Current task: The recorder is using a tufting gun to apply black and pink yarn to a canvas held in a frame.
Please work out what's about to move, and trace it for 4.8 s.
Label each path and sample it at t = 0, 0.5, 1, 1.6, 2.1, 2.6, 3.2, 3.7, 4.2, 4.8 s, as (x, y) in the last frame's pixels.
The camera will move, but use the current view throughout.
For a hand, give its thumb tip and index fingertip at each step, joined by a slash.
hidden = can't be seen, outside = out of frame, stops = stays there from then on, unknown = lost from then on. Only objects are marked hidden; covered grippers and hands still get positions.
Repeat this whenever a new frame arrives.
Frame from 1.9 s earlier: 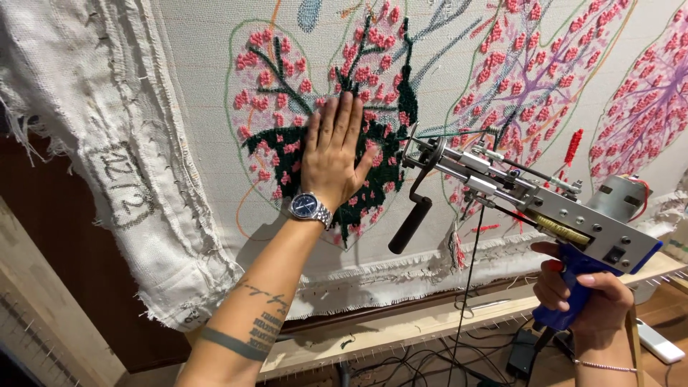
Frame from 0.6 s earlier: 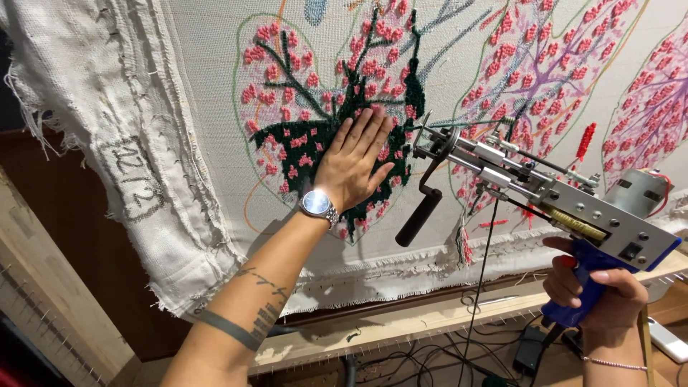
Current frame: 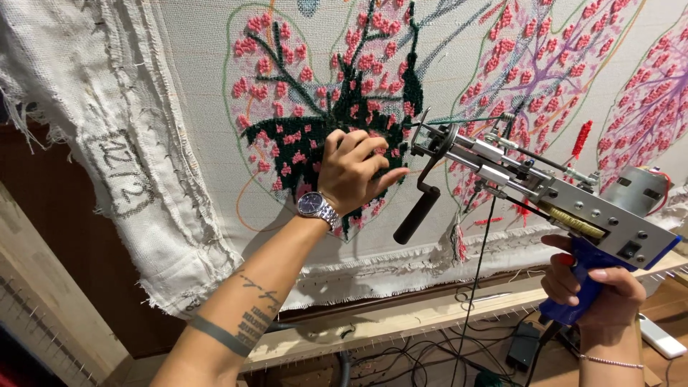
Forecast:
blue and silver tufting gun: (574, 205) (575, 204) (577, 205) (579, 204) (580, 204) (581, 203) (583, 204) (583, 203) (585, 203) (590, 203)
left hand: (400, 167)/(383, 165) (381, 143)/(380, 137) (381, 147)/(377, 141) (400, 145)/(389, 134) (390, 138)/(386, 136) (398, 147)/(387, 132) (403, 166)/(397, 160) (404, 141)/(392, 133) (399, 144)/(387, 141) (386, 134)/(382, 133)
right hand: (601, 275)/(547, 245) (603, 276)/(547, 242) (605, 277)/(548, 243) (606, 275)/(552, 242) (610, 275)/(554, 242) (606, 273)/(553, 241) (611, 273)/(556, 241) (611, 274)/(555, 241) (615, 275)/(557, 242) (619, 276)/(561, 242)

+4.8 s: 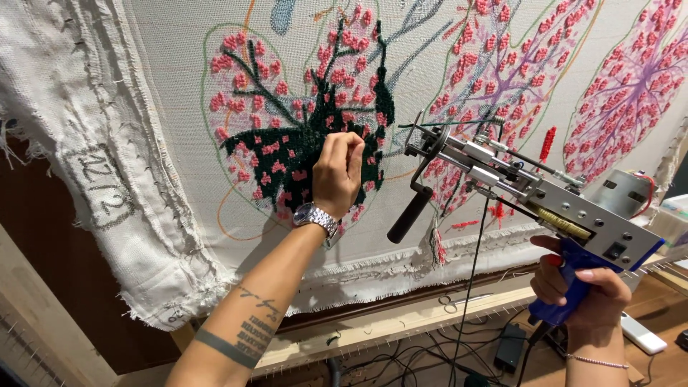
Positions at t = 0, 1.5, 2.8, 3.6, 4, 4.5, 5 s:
blue and silver tufting gun: (558, 205) (565, 208) (457, 242) (448, 233) (453, 241) (468, 258) (486, 246)
left hand: (362, 144)/(358, 143) (386, 154)/(382, 158) (370, 266)/(378, 263) (365, 274)/(370, 268) (360, 277)/(364, 266) (362, 272)/(363, 260) (383, 264)/(383, 246)
right hand: (587, 275)/(534, 243) (598, 276)/(544, 243) (489, 282)/(479, 282) (482, 266)/(480, 269) (486, 278)/(481, 283) (506, 304)/(487, 305) (529, 305)/(517, 303)

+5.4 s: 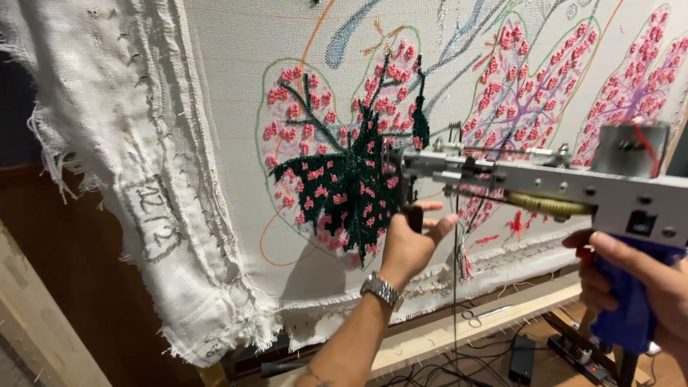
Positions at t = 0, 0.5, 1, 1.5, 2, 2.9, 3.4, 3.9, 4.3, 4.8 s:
blue and silver tufting gun: (548, 183) (547, 148) (532, 141) (490, 139) (490, 134) (531, 133) (566, 134) (544, 139) (532, 137) (493, 129)
left hand: (455, 218)/(440, 208) (456, 190)/(441, 180) (444, 185)/(435, 174) (431, 173)/(427, 173) (434, 169)/(422, 161) (445, 173)/(453, 164) (468, 180)/(466, 187) (465, 187)/(465, 192) (458, 185)/(460, 186) (440, 165)/(437, 174)
right hand: (601, 240)/(570, 251) (602, 199)/(570, 219) (577, 191)/(548, 211) (514, 194)/(508, 205) (515, 186)/(521, 203) (570, 188)/(540, 199) (617, 192)/(571, 201) (589, 192)/(560, 197) (575, 190)/(552, 197) (520, 177)/(517, 191)

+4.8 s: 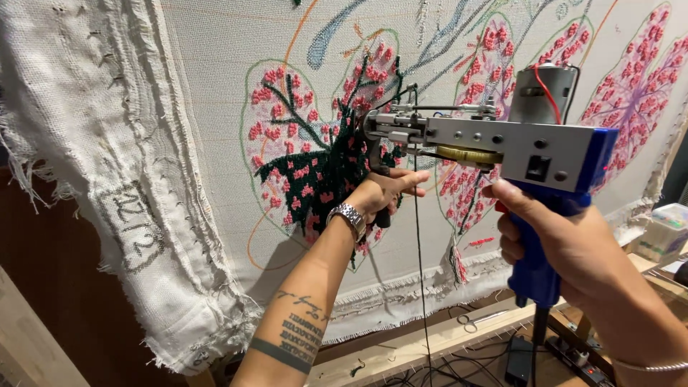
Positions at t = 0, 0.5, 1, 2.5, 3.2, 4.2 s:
blue and silver tufting gun: (476, 137) (467, 136) (479, 146) (556, 152) (558, 151) (510, 143)
left hand: (426, 173)/(424, 182) (420, 171)/(420, 174) (423, 176)/(423, 179) (460, 189)/(468, 192) (463, 206)/(462, 211) (445, 192)/(447, 195)
right hand: (502, 188)/(500, 202) (490, 187)/(493, 204) (504, 196)/(492, 213) (610, 216)/(567, 219) (612, 212)/(567, 230) (549, 199)/(529, 217)

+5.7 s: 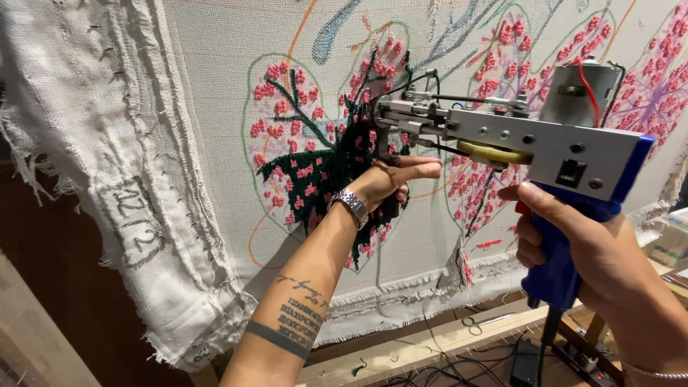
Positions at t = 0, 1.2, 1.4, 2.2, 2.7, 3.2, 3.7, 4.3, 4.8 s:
blue and silver tufting gun: (500, 134) (531, 140) (524, 138) (494, 134) (499, 132) (489, 132) (487, 128) (529, 139) (559, 141)
left hand: (432, 166)/(437, 166) (452, 182)/(457, 183) (450, 180)/(455, 183) (441, 178)/(443, 184) (440, 193)/(429, 195) (435, 176)/(431, 183) (433, 166)/(431, 167) (446, 179)/(458, 173) (464, 194)/(468, 199)
right hand: (528, 190)/(516, 201) (580, 198)/(555, 209) (570, 194)/(543, 206) (526, 190)/(522, 205) (531, 188)/(513, 202) (515, 186)/(504, 206) (513, 180)/(505, 200) (568, 196)/(538, 207) (610, 207)/(564, 213)

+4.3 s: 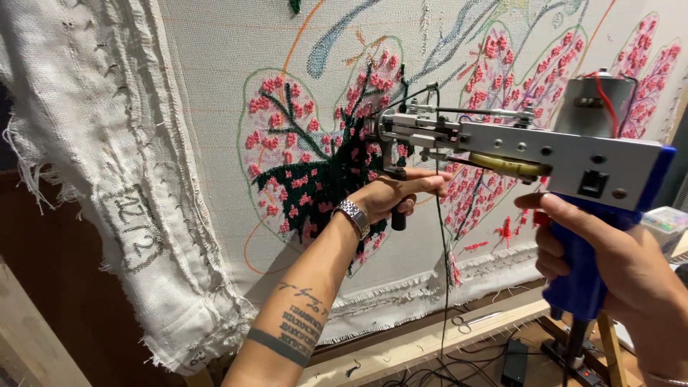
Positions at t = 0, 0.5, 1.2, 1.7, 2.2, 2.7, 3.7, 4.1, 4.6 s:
blue and silver tufting gun: (514, 145) (542, 147) (517, 147) (537, 154) (520, 148) (519, 149) (473, 142) (478, 140) (501, 144)
left hand: (437, 183)/(449, 177) (454, 197)/(458, 202) (446, 193)/(453, 198) (457, 196)/(458, 196) (450, 190)/(453, 195) (447, 190)/(453, 193) (426, 171)/(425, 176) (424, 165)/(426, 168) (433, 176)/(444, 168)
right hand: (551, 198)/(524, 208) (589, 208)/(547, 214) (557, 203)/(529, 216) (581, 210)/(545, 215) (561, 204)/(535, 212) (561, 203)/(533, 214) (493, 195)/(500, 208) (501, 188)/(499, 202) (536, 198)/(512, 202)

